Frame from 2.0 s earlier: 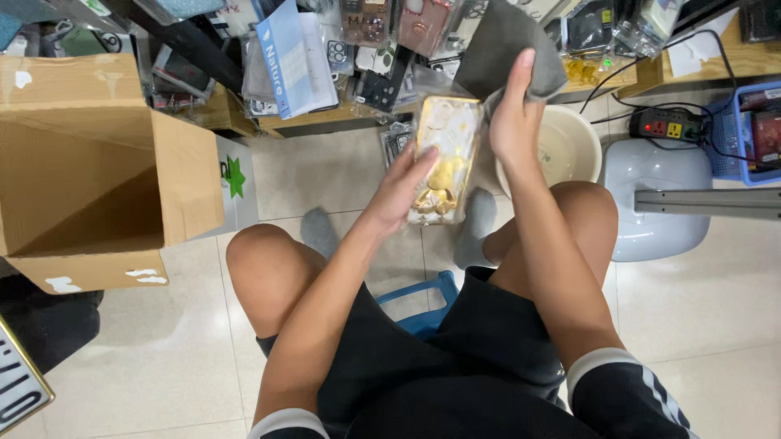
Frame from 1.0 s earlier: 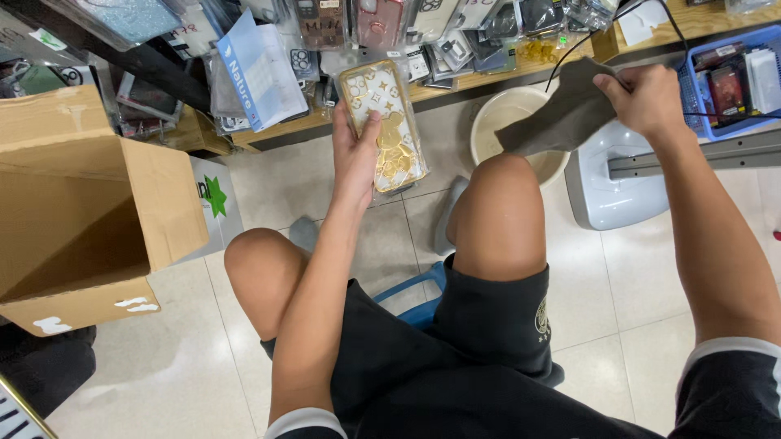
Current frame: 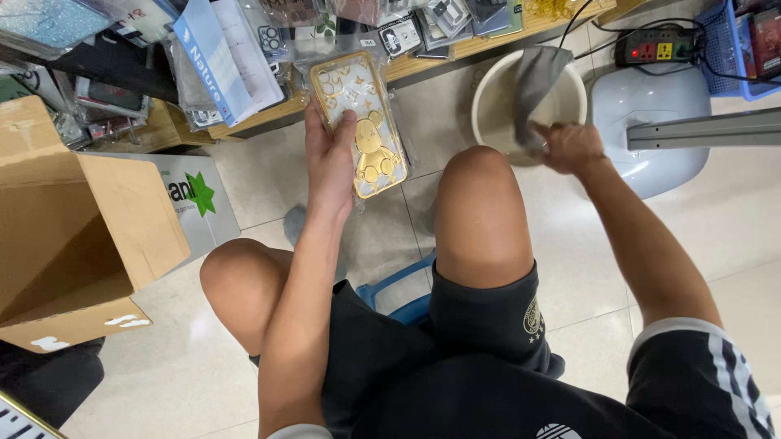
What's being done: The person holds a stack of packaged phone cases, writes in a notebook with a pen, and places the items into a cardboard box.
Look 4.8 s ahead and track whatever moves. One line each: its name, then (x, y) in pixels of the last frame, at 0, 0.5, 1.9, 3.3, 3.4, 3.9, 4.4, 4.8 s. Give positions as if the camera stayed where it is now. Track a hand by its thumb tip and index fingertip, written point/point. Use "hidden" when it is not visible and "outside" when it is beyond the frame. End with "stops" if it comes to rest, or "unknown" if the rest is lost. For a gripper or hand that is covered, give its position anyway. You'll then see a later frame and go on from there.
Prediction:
gray cleaning cloth: (535, 88) (517, 102) stops
gold and white bear phone case: (359, 124) (359, 119) (362, 143) (315, 175) (323, 180) (321, 178) (418, 212) (539, 355)
stack of packaged phone cases: (347, 137) (347, 137) (347, 137) (297, 160) (303, 161) (303, 164) (391, 182) (579, 371)
left hand: (357, 112)/(332, 87) (340, 106)/(339, 85) (415, 150)/(408, 126) (405, 159)/(395, 127) (402, 157)/(392, 127) (381, 143)/(372, 113) (318, 292)/(175, 210) (547, 376)/(495, 242)
right hand: (538, 139)/(556, 148) (511, 68)/(498, 71) (353, 155)/(377, 130) (338, 185)/(322, 149) (343, 185)/(323, 143) (344, 187)/(330, 147) (404, 249)/(434, 164) (503, 365)/(636, 218)

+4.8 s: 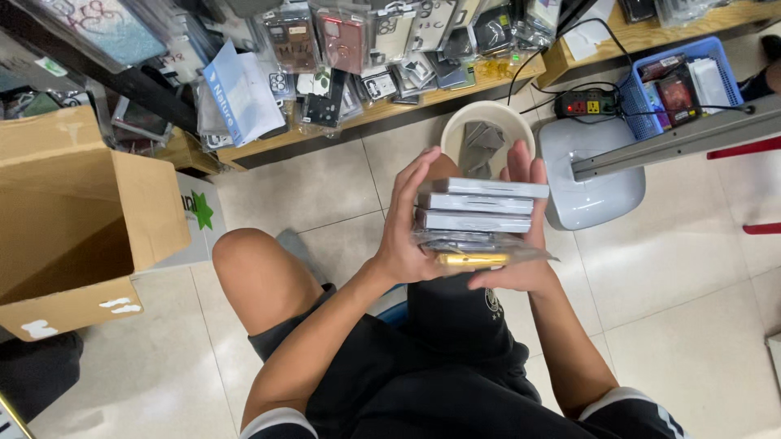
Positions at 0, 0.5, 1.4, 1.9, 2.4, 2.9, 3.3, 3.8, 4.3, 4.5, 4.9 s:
gold and white bear phone case: (472, 259) (480, 248) (486, 264) (476, 259) (392, 198) (301, 164) (338, 160) (348, 157) (351, 153) (353, 153) (347, 148)
stack of packaged phone cases: (480, 217) (486, 210) (498, 228) (487, 222) (399, 166) (318, 143) (350, 143) (356, 140) (359, 137) (361, 137) (355, 132)
left hand: (477, 269)/(429, 158) (485, 270)/(440, 157) (475, 277)/(443, 173) (464, 240)/(445, 175) (404, 204)/(379, 143) (270, 144)/(299, 129) (315, 134)/(332, 143) (327, 131)/(346, 143) (330, 134)/(350, 135) (332, 134)/(354, 136) (328, 130)/(347, 129)
right hand: (451, 286)/(529, 154) (473, 276)/(532, 166) (485, 275)/(553, 175) (444, 235)/(486, 164) (415, 235)/(433, 155) (497, 87)/(489, 88) (483, 81)/(482, 75) (491, 71)/(489, 69) (496, 36)/(502, 49) (494, 50)/(494, 52) (489, 34)/(491, 37)

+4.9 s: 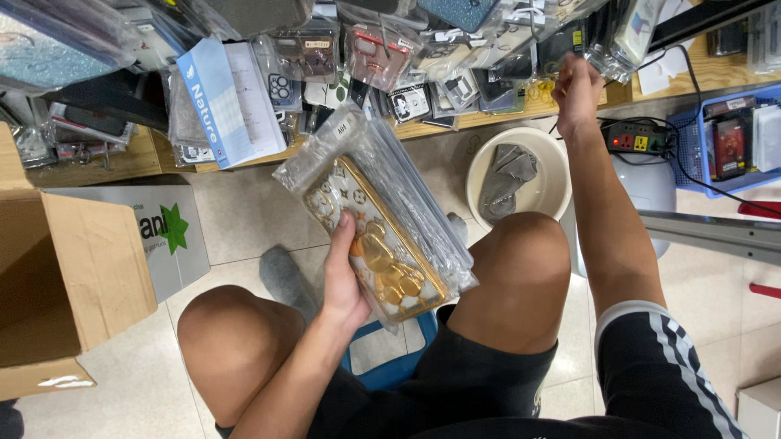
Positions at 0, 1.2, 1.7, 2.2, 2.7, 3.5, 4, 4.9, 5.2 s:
gold and white bear phone case: (373, 238) (316, 269) (366, 266) (372, 253) (383, 200) (375, 225) (387, 265) (339, 220) (346, 219)
stack of packaged phone cases: (387, 217) (351, 238) (377, 246) (370, 222) (397, 171) (368, 198) (386, 218) (347, 197) (355, 197)
yellow rubber band: (564, 76) hidden hidden hidden (477, 202) (286, 235) (335, 229) (420, 218) (514, 180)
left hand: (352, 217)/(374, 205) (280, 242)/(344, 202) (365, 258)/(351, 209) (381, 264)/(299, 181) (371, 230)/(264, 220) (196, 234)/(211, 236) (230, 209)/(235, 199) (367, 257)/(299, 166) (351, 248)/(314, 174)
right hand: (565, 67)/(567, 71) (492, 134)/(478, 173) (449, 159)/(425, 133) (348, 259)/(375, 189) (377, 222)/(450, 141) (396, 233)/(397, 172) (380, 273)/(407, 188) (422, 221)/(440, 239) (561, 196)/(556, 206)

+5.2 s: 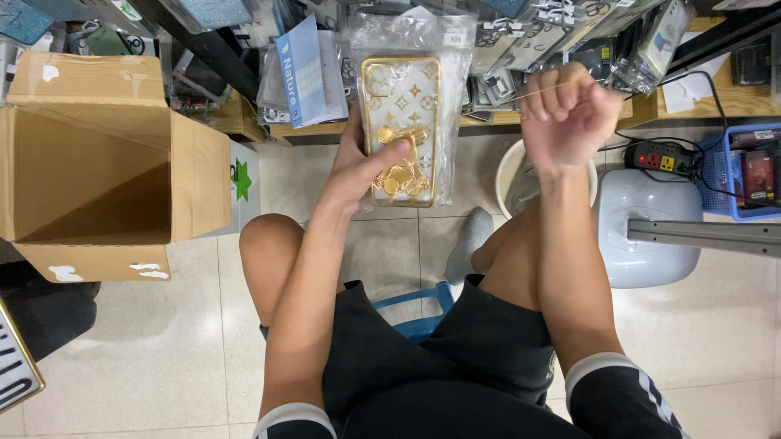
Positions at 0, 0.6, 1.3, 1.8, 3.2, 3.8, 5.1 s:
gold and white bear phone case: (402, 130) (381, 170) (365, 116) (419, 169) (421, 165) (401, 168) (393, 192)
stack of packaged phone cases: (411, 112) (392, 128) (359, 89) (421, 140) (416, 138) (403, 148) (386, 150)
left hand: (404, 145)/(381, 99) (380, 189)/(356, 109) (374, 128)/(298, 76) (410, 183)/(397, 107) (429, 159)/(421, 141) (380, 148)/(383, 145) (358, 133)/(352, 124)
right hand: (569, 99)/(566, 118) (516, 79)/(523, 49) (481, 146)/(476, 74) (456, 142)/(468, 63) (422, 167)/(429, 112) (407, 173)/(395, 132) (401, 195)/(384, 167)

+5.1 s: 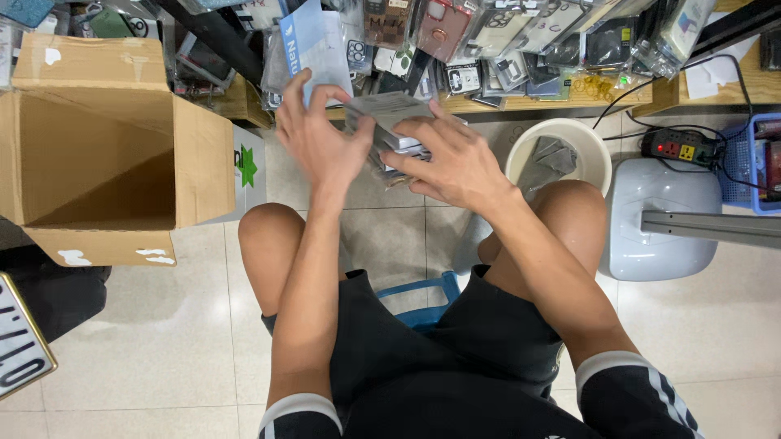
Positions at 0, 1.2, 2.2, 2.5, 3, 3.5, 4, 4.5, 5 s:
gold and white bear phone case: (399, 180) (407, 144) (402, 127) (402, 123) (408, 124) (433, 111) (434, 105) (444, 114) (415, 119)
stack of packaged phone cases: (393, 137) (422, 122) (410, 109) (410, 107) (415, 107) (425, 99) (428, 92) (432, 99) (416, 91)
left hand: (364, 119)/(357, 110) (404, 142)/(383, 88) (411, 125)/(370, 80) (423, 137)/(373, 84) (416, 132)/(372, 112) (423, 153)/(383, 103) (419, 154)/(395, 104) (438, 141)/(392, 109) (394, 122)/(355, 76)
right hand: (408, 184)/(390, 155) (514, 79)/(479, 39) (445, 127)/(448, 118) (446, 121)/(451, 121) (452, 134)/(447, 133) (414, 160)/(424, 158) (407, 151)/(418, 141) (449, 134)/(452, 123) (449, 132)/(458, 64)

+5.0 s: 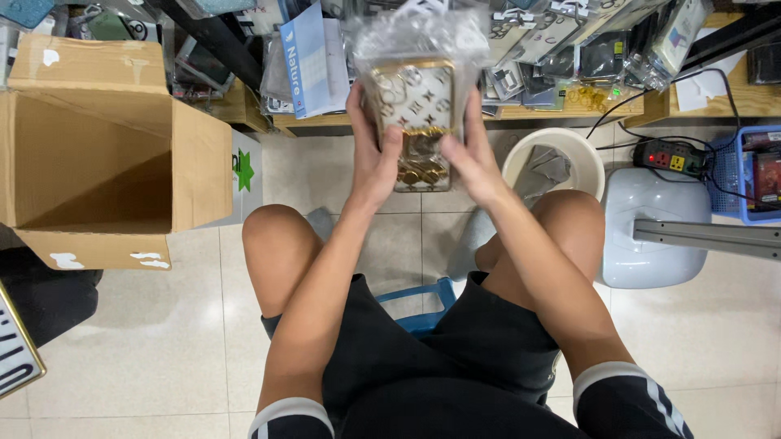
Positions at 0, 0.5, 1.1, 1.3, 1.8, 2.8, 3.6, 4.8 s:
gold and white bear phone case: (415, 124) (423, 215) (552, 333) (555, 319) (443, 186) (355, 175) stops
stack of packaged phone cases: (416, 98) (445, 174) (578, 301) (578, 285) (443, 172) (354, 171) stops
blue Nature notebook: (314, 63) (314, 63) (314, 63) (314, 63) (314, 63) (314, 63) (323, 83) (570, 275)
left hand: (395, 127)/(357, 81) (454, 254)/(390, 105) (564, 361)/(548, 246) (546, 340)/(536, 233) (447, 192)/(361, 129) (456, 193)/(446, 205) (383, 138)/(374, 130) (540, 279)/(527, 267)
right hand: (450, 138)/(458, 72) (445, 246)/(516, 146) (604, 303)/(640, 252) (560, 324)/(591, 225) (434, 228)/(450, 201) (345, 152)/(353, 150) (350, 120)/(358, 116) (595, 315)/(606, 280)

